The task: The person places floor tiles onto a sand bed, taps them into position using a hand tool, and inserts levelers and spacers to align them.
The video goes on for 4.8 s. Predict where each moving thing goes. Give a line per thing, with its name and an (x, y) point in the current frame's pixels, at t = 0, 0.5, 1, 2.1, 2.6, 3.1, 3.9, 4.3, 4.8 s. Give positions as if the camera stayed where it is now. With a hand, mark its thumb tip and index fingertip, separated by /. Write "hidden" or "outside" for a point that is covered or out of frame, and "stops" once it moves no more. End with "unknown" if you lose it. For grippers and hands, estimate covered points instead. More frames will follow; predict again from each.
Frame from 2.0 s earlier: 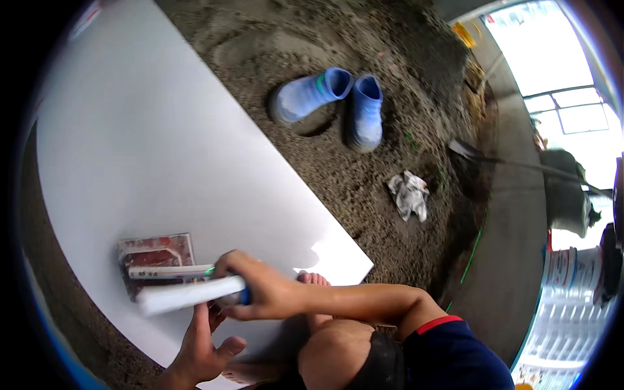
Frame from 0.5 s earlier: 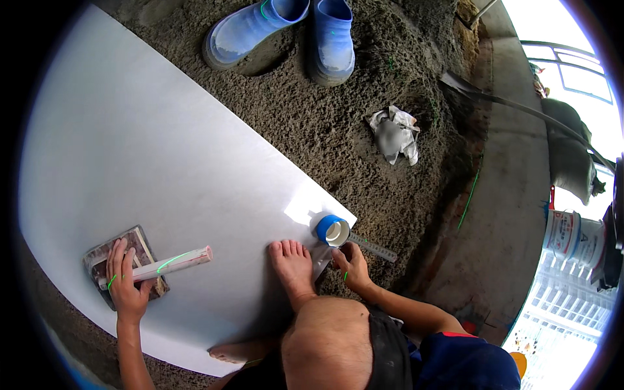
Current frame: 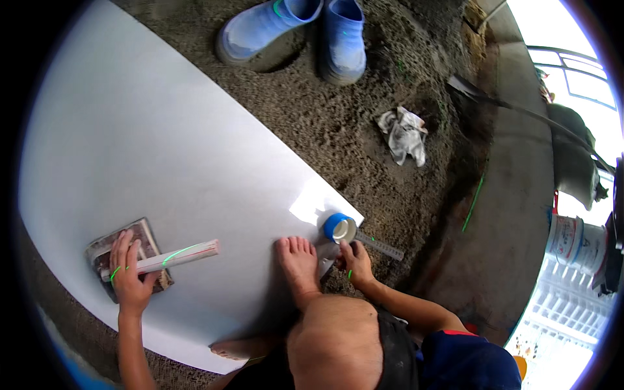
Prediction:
red tile beater with white handle: (130, 262) (123, 266) (144, 296) (75, 253) (90, 267) (106, 272) hidden (61, 213) hidden
blue cylinder gauge with steel ruler: (340, 228) (272, 177) (116, 142) stops
left hand: (157, 269)/(135, 241) (172, 265)/(148, 236) (170, 289)/(145, 267) (160, 318)/(140, 316) (155, 316)/(137, 314) (155, 312)/(136, 309) (128, 296)/(107, 297) (99, 261)/(84, 270) (102, 272)/(86, 280)
right hand: (343, 243)/(344, 251) (282, 179)/(291, 189) (170, 201)/(186, 188) (84, 223)/(110, 237) (97, 245)/(114, 236) (112, 241)/(134, 238) (80, 204)/(114, 197) (84, 202)/(101, 203) unknown

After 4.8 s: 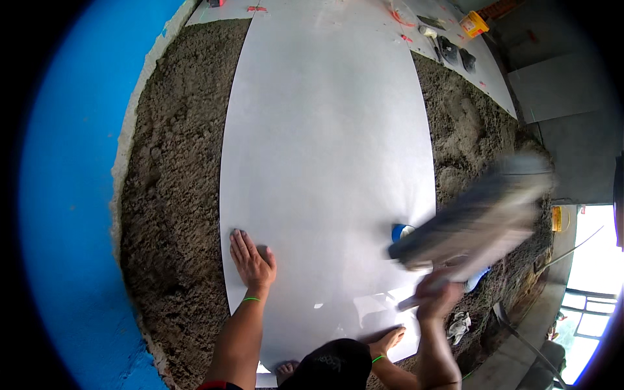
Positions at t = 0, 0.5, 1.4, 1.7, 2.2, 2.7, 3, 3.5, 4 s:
red tile beater with white handle: (475, 218) (476, 178) (349, 202) (349, 202) (358, 193) (391, 241) (485, 175) (485, 167) (457, 133)
blue cylinder gauge with steel ruler: (402, 234) (404, 229) (410, 220) (312, 294) (316, 280) stops
right hand: (452, 283)/(427, 289) (448, 258)/(427, 266) (396, 235)/(398, 232) (319, 305)/(316, 298) (371, 223)/(368, 236) (396, 274)/(393, 286) (483, 246)/(454, 262) (494, 225)/(475, 238) (471, 182)/(456, 200)

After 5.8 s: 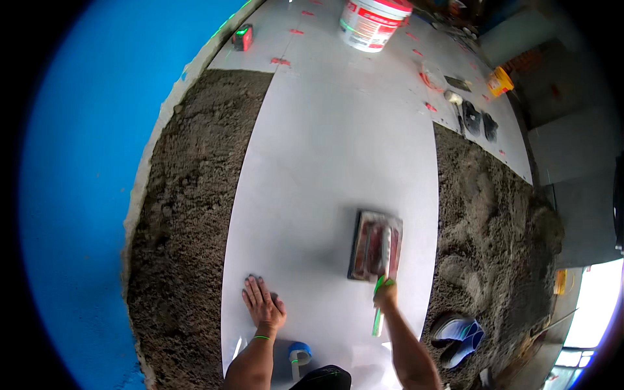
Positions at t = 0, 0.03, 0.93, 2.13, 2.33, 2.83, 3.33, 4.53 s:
red tile beater with white handle: (376, 246) (376, 237) (412, 258) (317, 248) (391, 190) (424, 202) (440, 242) (481, 375)
left hand: (276, 300)/(257, 280) (276, 299)/(257, 279) (267, 291)/(240, 279) (270, 288)/(244, 277) (258, 290)/(233, 279) (254, 290)/(230, 279) (252, 290)/(229, 279) (247, 276)/(222, 261)
right hand: (393, 269)/(388, 278) (390, 261)/(386, 271) (394, 303)/(381, 304) (349, 272)/(351, 289) (404, 285)/(393, 293) (432, 280)/(421, 292) (445, 301)/(434, 308) outside

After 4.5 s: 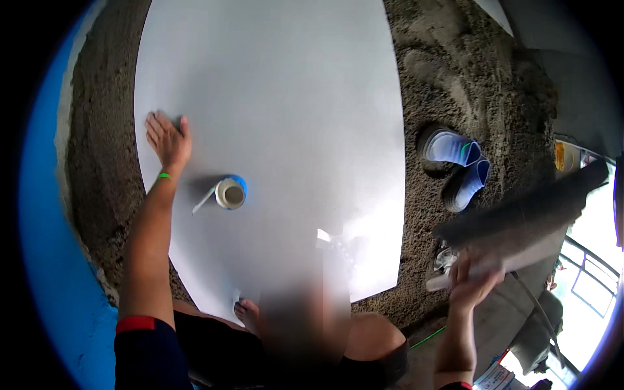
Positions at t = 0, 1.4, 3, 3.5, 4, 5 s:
red tile beater with white handle: (522, 219) (349, 172) (206, 203) (212, 215) (273, 170) (252, 205)
blue cylinder gauge with steel ruler: (230, 192) (230, 192) (223, 276) (225, 270) (220, 276) (220, 268)
left hand: (183, 119)/(155, 113) (186, 181)/(168, 145) (238, 295)/(228, 289) (248, 279)/(228, 280) (234, 280)/(218, 281) (242, 275)/(223, 276)
right hand: (490, 267)/(462, 253) (392, 232)/(389, 242) (250, 221)/(267, 220) (242, 216)/(267, 215) (303, 188)/(323, 198) (289, 222)/(300, 210)

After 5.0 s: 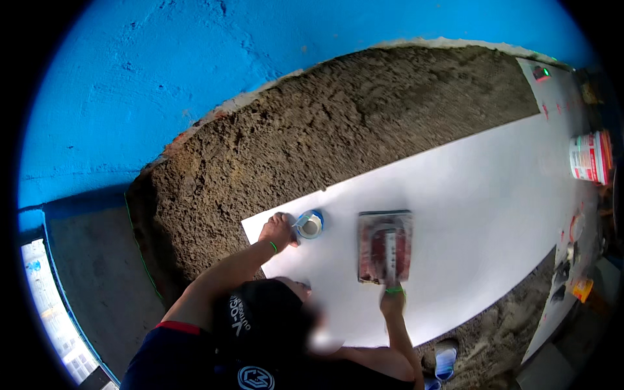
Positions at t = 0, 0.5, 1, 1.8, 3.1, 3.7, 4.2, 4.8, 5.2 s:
red tile beater with white handle: (384, 247) (402, 294) (414, 330) (440, 298) (419, 355) (392, 356) (416, 317) (419, 315) (500, 317)
blue cylinder gauge with steel ruler: (309, 224) (301, 226) (296, 223) (313, 224) stops
left hand: (294, 241)/(284, 221) (287, 246)/(280, 227) (281, 218)/(284, 218) (380, 237)/(386, 208) unknown
right hand: (386, 282)/(391, 284) (393, 324)/(392, 321) (384, 349)/(383, 348) (432, 316)/(419, 314) (371, 374)/(364, 370) (354, 367)/(348, 365) (394, 329)/(378, 325) (382, 338)/(373, 337) (460, 353)/(442, 343)

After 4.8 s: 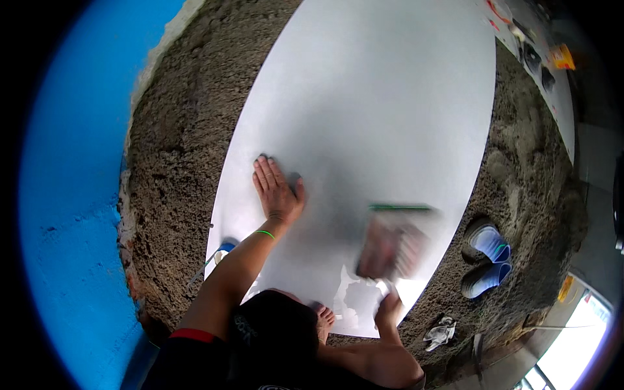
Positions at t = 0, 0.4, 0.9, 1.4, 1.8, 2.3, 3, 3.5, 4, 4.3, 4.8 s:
red tile beater with white handle: (394, 243) (469, 195) (352, 100) (353, 70) (353, 70) (353, 70) (353, 70) (353, 70) (326, 53) (333, 58) hidden
blue cylinder gauge with steel ruler: (225, 253) (225, 253) (225, 253) (229, 235) (232, 220) (237, 202) (396, 257) (392, 267) (411, 294) (379, 333) (373, 322)
left hand: (294, 182)/(264, 163) (285, 182)/(262, 163) (283, 184)/(260, 164) (286, 186)/(257, 163) (233, 243)/(224, 216) (223, 200)/(226, 169) (373, 255)/(382, 257) (368, 239)/(376, 242) (330, 72)/(334, 63) (346, 64)/(344, 40) unknown
right hand: (387, 285)/(384, 286) (454, 274)/(431, 265) (371, 145)/(373, 162) (362, 258)/(366, 260) (381, 260)/(396, 253) (369, 256)/(388, 247) (380, 256)/(395, 250) (386, 274)/(409, 263) (415, 322)/(416, 317) (388, 355)/(387, 354) (351, 337)/(350, 337)

